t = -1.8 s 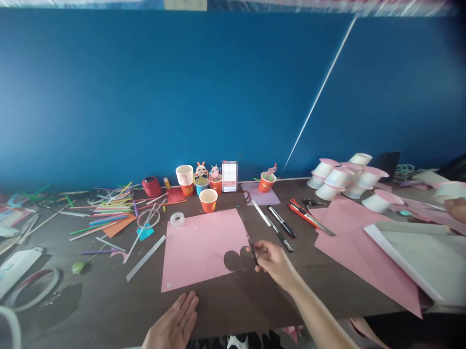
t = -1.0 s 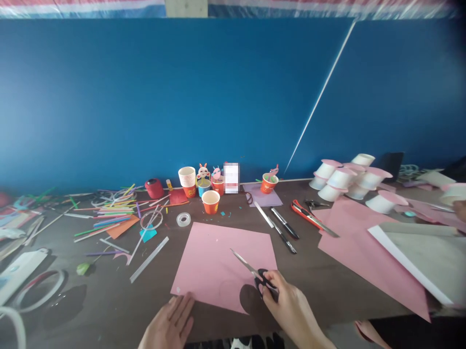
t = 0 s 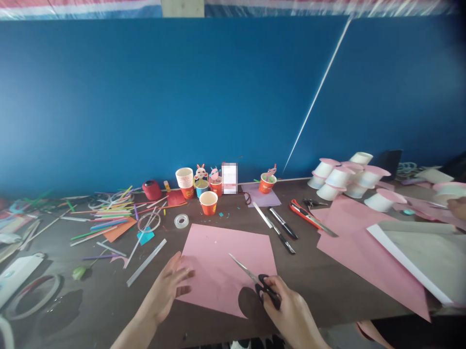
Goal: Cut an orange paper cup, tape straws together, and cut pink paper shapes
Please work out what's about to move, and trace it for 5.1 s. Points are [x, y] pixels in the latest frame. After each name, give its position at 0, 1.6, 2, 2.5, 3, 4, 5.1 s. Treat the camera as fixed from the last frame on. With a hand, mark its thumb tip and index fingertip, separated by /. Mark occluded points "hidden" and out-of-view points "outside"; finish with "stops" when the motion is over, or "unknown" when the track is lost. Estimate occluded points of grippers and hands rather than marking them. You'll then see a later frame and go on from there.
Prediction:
pink paper sheet with round cutouts: [224, 267] [194, 217] [205, 195] [202, 182] [208, 185] stops
black-handled scissors: [257, 280] [281, 264] [240, 252] [234, 230] [234, 224] [234, 226] [233, 228]
left hand: [186, 265]/[179, 249] [189, 246]/[189, 233] [199, 218]/[198, 211] [197, 206]/[195, 199] [202, 207]/[201, 199] [202, 210]/[204, 202] [200, 213]/[198, 202]
right hand: [268, 292]/[264, 282] [271, 280]/[270, 267] [239, 259]/[239, 258] [233, 238]/[234, 238] [231, 230]/[229, 229] [232, 233]/[232, 235] [234, 236]/[235, 239]

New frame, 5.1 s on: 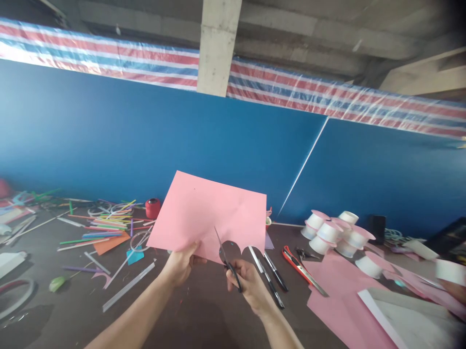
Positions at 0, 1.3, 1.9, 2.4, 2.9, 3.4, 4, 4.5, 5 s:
pink paper sheet with round cutouts: [210, 216] [215, 218] [217, 219] [219, 220] [219, 219] [218, 215] [218, 216] [218, 214] [201, 224]
black-handled scissors: [227, 262] [231, 268] [236, 272] [237, 271] [240, 273] [240, 272] [239, 271] [240, 270] [235, 278]
left hand: [200, 240]/[200, 229] [195, 242]/[200, 236] [193, 241]/[199, 238] [195, 241]/[200, 237] [194, 239]/[200, 235] [195, 238]/[201, 234] [195, 238]/[201, 235] [195, 234]/[200, 232] [194, 237]/[199, 240]
right hand: [227, 270]/[227, 274] [231, 277]/[234, 279] [233, 277]/[237, 280] [238, 274]/[239, 285] [240, 276]/[243, 284] [239, 277]/[249, 287] [238, 277]/[247, 286] [237, 273]/[240, 279] [234, 284]/[236, 290]

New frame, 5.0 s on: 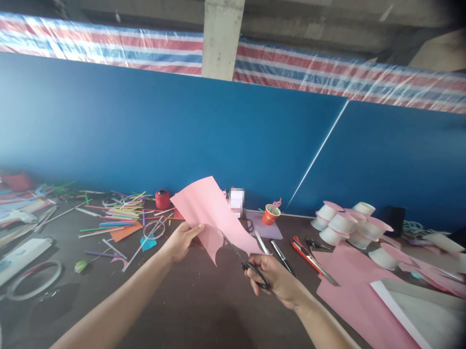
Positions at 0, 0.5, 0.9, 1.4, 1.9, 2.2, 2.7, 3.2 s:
pink paper sheet with round cutouts: [212, 213] [206, 230] [205, 241] [209, 248] [218, 246] [219, 245] stops
black-handled scissors: [247, 265] [250, 278] [237, 281] [234, 278] [236, 279] [236, 279] [238, 279] [241, 280]
left hand: [205, 225]/[210, 228] [200, 228]/[203, 228] [197, 233]/[200, 231] [203, 239]/[204, 243] [207, 242]/[209, 247] stops
right hand: [246, 270]/[248, 276] [262, 281]/[255, 297] [250, 282]/[239, 301] [244, 281]/[234, 298] [244, 281]/[236, 296] [244, 283]/[237, 295] [243, 283]/[240, 295] [244, 286]/[244, 295]

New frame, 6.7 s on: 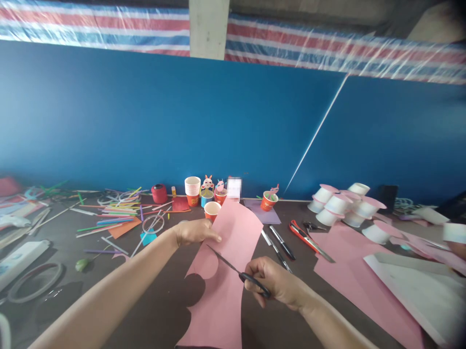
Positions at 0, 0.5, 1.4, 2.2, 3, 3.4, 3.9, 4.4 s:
pink paper sheet with round cutouts: [224, 271] [224, 274] [215, 269] [222, 283] [223, 283] [223, 285] [223, 288] [222, 291]
black-handled scissors: [240, 273] [239, 269] [221, 267] [232, 271] [234, 267] [235, 267] [237, 266] [239, 266]
small pink paper circle: hidden hidden [203, 247] [210, 255] stops
left hand: [223, 240]/[223, 243] [219, 220]/[224, 236] [209, 258]/[212, 260] [210, 246]/[209, 251] [214, 246]/[215, 250] [214, 247]/[216, 250] [214, 247]/[218, 249] [213, 248]/[216, 254]
right hand: [244, 282]/[250, 287] [241, 277]/[248, 282] [221, 270]/[224, 281] [233, 274]/[239, 284] [236, 266]/[237, 279] [237, 269]/[242, 279] [239, 268]/[244, 278] [242, 268]/[247, 278]

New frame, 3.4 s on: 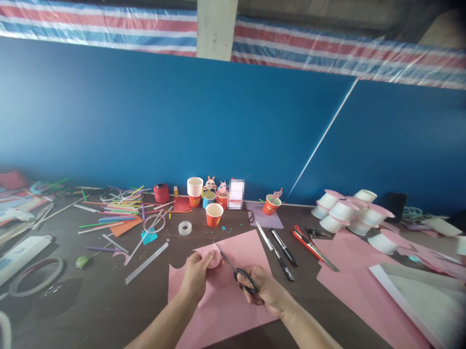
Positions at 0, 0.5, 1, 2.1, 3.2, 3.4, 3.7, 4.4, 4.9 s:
pink paper sheet with round cutouts: [223, 290] [223, 293] [222, 296] [219, 294] [218, 302] stops
small pink paper circle: [213, 258] [213, 258] [212, 259] [210, 260] [209, 263] [209, 263] [210, 265] stops
left hand: [215, 249]/[217, 253] [215, 250]/[219, 252] [214, 251]/[217, 257] [214, 253]/[216, 256] [214, 255]/[217, 264] [215, 257]/[219, 265] [217, 258]/[220, 265] [216, 259]/[220, 264] [212, 256]/[212, 264]
right hand: [238, 274]/[243, 285] [240, 273]/[245, 283] [244, 273]/[248, 283] [243, 273]/[248, 281] [243, 277]/[249, 280] stops

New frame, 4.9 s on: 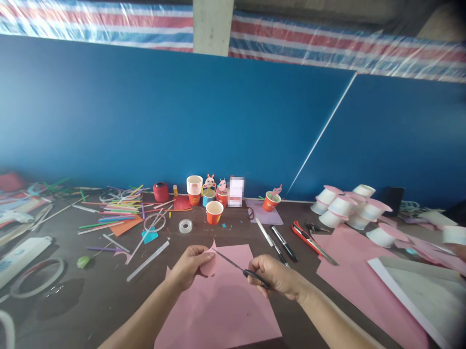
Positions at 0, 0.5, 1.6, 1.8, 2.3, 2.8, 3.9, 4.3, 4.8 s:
black-handled scissors: [244, 271] [243, 273] [244, 274] [244, 274] [244, 273] [242, 273] [243, 275] [243, 275] [254, 260]
left hand: [213, 253]/[214, 261] [214, 255]/[214, 264] [212, 252]/[213, 259] [213, 254]/[213, 261] [213, 254]/[212, 263] [216, 257]/[213, 268] [219, 260]/[211, 271] [219, 261]/[211, 272] [209, 265]/[217, 254]
right hand: [246, 277]/[252, 281] [245, 280]/[252, 284] [245, 280]/[253, 284] [245, 281]/[252, 285] [246, 277]/[251, 285] [246, 279]/[250, 283] [245, 280]/[250, 286] [246, 279]/[251, 286] [260, 269]/[266, 270]

